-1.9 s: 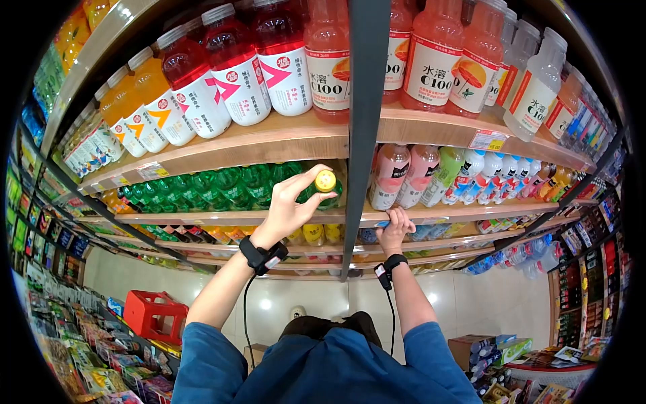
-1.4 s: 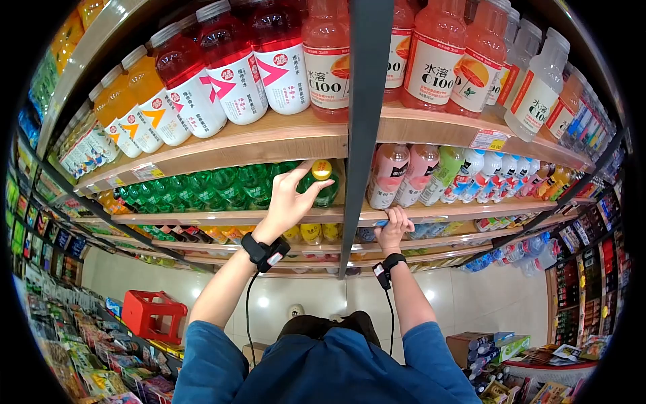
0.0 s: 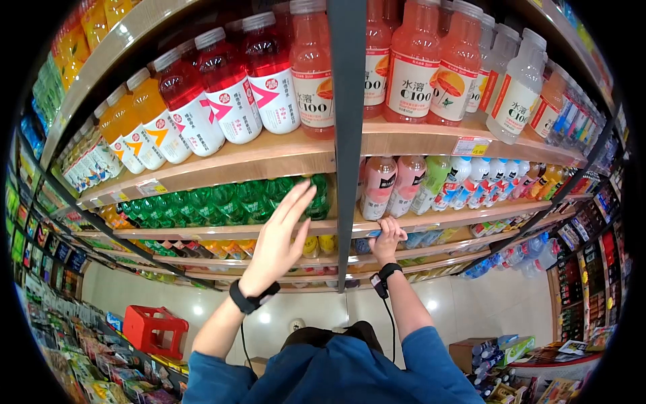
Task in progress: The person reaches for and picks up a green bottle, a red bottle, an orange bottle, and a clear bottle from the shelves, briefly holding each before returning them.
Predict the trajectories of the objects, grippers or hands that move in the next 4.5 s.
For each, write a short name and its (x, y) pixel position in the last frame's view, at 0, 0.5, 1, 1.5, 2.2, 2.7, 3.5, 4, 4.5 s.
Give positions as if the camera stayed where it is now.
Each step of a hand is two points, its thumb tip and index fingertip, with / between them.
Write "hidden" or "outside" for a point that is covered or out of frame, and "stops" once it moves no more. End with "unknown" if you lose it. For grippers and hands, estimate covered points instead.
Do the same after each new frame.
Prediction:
red drink bottle with pink V label: (189, 106) (189, 106) (189, 106) (186, 107) (155, 133) (160, 237) (149, 212) (153, 126) (185, 105)
left hand: (307, 223)/(315, 190) (203, 152)/(188, 132) (176, 63)/(164, 45) (171, 81)/(169, 62) (129, 106)/(129, 85) (131, 234)/(128, 195) (114, 211)/(114, 162) (127, 103)/(127, 71) (165, 82)/(162, 60)

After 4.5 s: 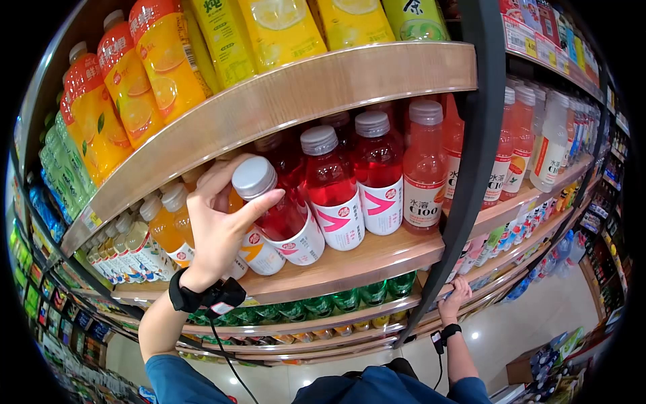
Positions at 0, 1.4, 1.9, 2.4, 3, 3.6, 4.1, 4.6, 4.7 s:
red drink bottle with pink V label: (332, 189) (332, 189) (338, 203) (368, 263) (376, 320) (331, 214) (336, 202) stops
left hand: (277, 196)/(258, 162) (236, 308)/(229, 288) stops
right hand: (444, 294)/(453, 281) (329, 171)/(336, 121) (304, 178)/(315, 149) (329, 237)/(361, 195) (330, 306)/(361, 269) (294, 195)/(320, 169) (298, 168)/(327, 148) (294, 171)/(318, 137) (299, 169)/(325, 138)

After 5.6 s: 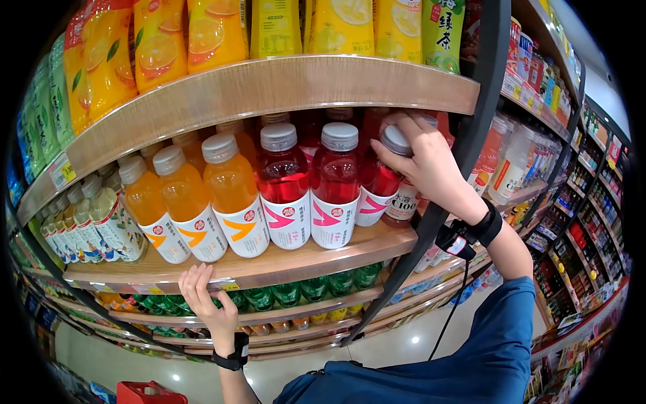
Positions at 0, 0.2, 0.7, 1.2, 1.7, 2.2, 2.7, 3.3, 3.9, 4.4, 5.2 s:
red drink bottle with pink V label: (382, 180) (388, 188) (427, 212) (431, 225) (399, 193) (390, 190) (375, 183) (379, 162) stops
orange drink bottle with orange V label: (234, 196) (234, 196) (234, 196) (234, 196) (234, 196) (234, 196) (234, 196) (234, 196) (222, 217) (239, 262) (356, 350)
right hand: (377, 148)/(390, 124) (388, 159)/(402, 139) (434, 148)/(453, 145) (439, 152)/(464, 150) (406, 145)/(428, 139) (388, 148)/(404, 136) (366, 131)/(380, 115) (214, 165)/(242, 139) (186, 192)/(207, 164) (200, 229)/(226, 204) (348, 354)/(369, 329)

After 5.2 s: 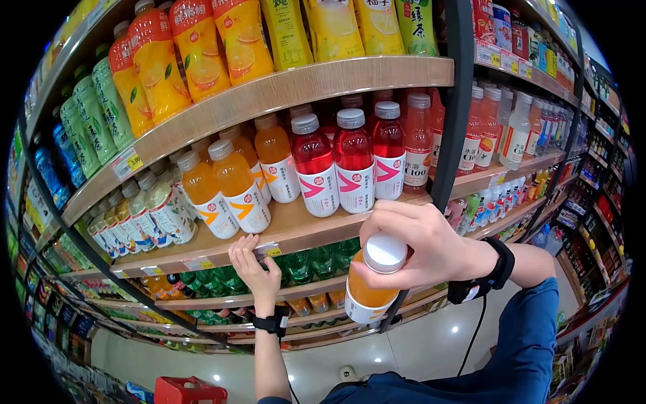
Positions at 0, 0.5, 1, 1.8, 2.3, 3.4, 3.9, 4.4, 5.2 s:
orange drink bottle with orange V label: (373, 280) (342, 262) (272, 188) (266, 175) (269, 180) stops
orange drink bottle with orange V label: (239, 188) (239, 188) (239, 188) (239, 188) (239, 188) (218, 201) (253, 255) (298, 285) (251, 258)
left hand: (261, 260)/(255, 238) (260, 260)/(255, 238) (260, 262)/(256, 237) (260, 264)/(258, 239) (197, 273)/(185, 245) (196, 272)/(187, 250) stops
right hand: (361, 268)/(375, 244) (335, 249)/(346, 223) (260, 164)/(265, 146) (246, 146)/(250, 124) (226, 144)/(249, 133) (193, 179)/(208, 166) (223, 228)/(234, 215) (270, 255)/(290, 245) (224, 222)/(248, 208)

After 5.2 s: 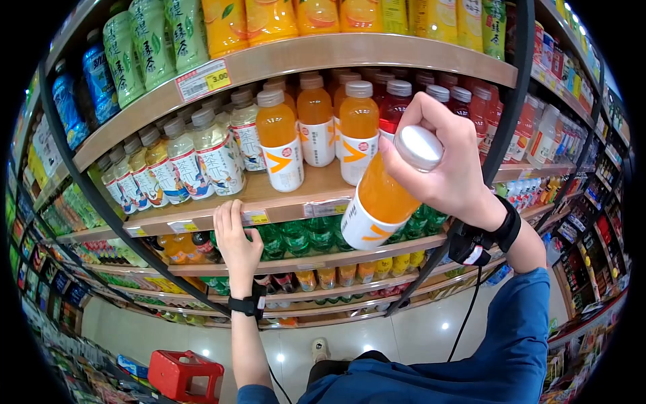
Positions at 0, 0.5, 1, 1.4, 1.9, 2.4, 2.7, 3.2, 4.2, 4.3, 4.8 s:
orange drink bottle with orange V label: (389, 192) (319, 143) (320, 136) (317, 138) (323, 133) stops
orange drink bottle with orange V label: (280, 141) (280, 141) (280, 141) (280, 141) (280, 141) (272, 148) (264, 152) (296, 193) (313, 222) (304, 205) (271, 149)
right hand: (381, 146)/(412, 137) (304, 110)/(323, 99) (303, 97)/(314, 85) (296, 98)/(307, 86) (256, 111)/(269, 95) (237, 132)/(261, 115) (232, 133)/(247, 114) (258, 159)/(279, 138) (284, 197)/(314, 176) (276, 175)/(303, 157) (246, 122)/(264, 108)

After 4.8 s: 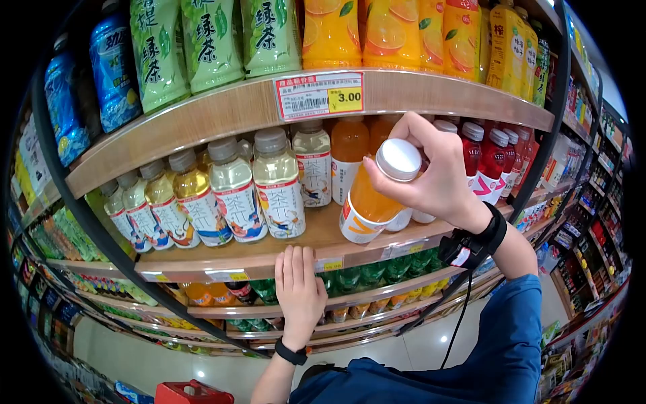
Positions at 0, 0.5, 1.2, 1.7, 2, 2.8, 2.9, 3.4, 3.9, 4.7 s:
orange drink bottle with orange V label: (378, 194) (366, 184) (359, 179) stops
clear tea bottle with illustrated label: (278, 185) (278, 185) (278, 185) (278, 185) (278, 189) (285, 291) (287, 331) outside (284, 352) (273, 193)
left hand: (310, 279)/(306, 249) (309, 279)/(307, 249) (220, 283)/(208, 249) (221, 283)/(216, 257) (224, 283)/(217, 258) (220, 282)/(214, 257) (219, 284)/(213, 259) (216, 290)/(211, 262) (214, 289)/(210, 262) (219, 285)/(218, 260)
right hand: (371, 162)/(399, 150) (355, 156)/(376, 138) (342, 136)/(369, 119) (256, 158)/(278, 135) (256, 154)/(260, 132) (244, 289)/(260, 266) (243, 339)/(260, 325) outside (249, 376)/(264, 370) (249, 169)/(263, 143)

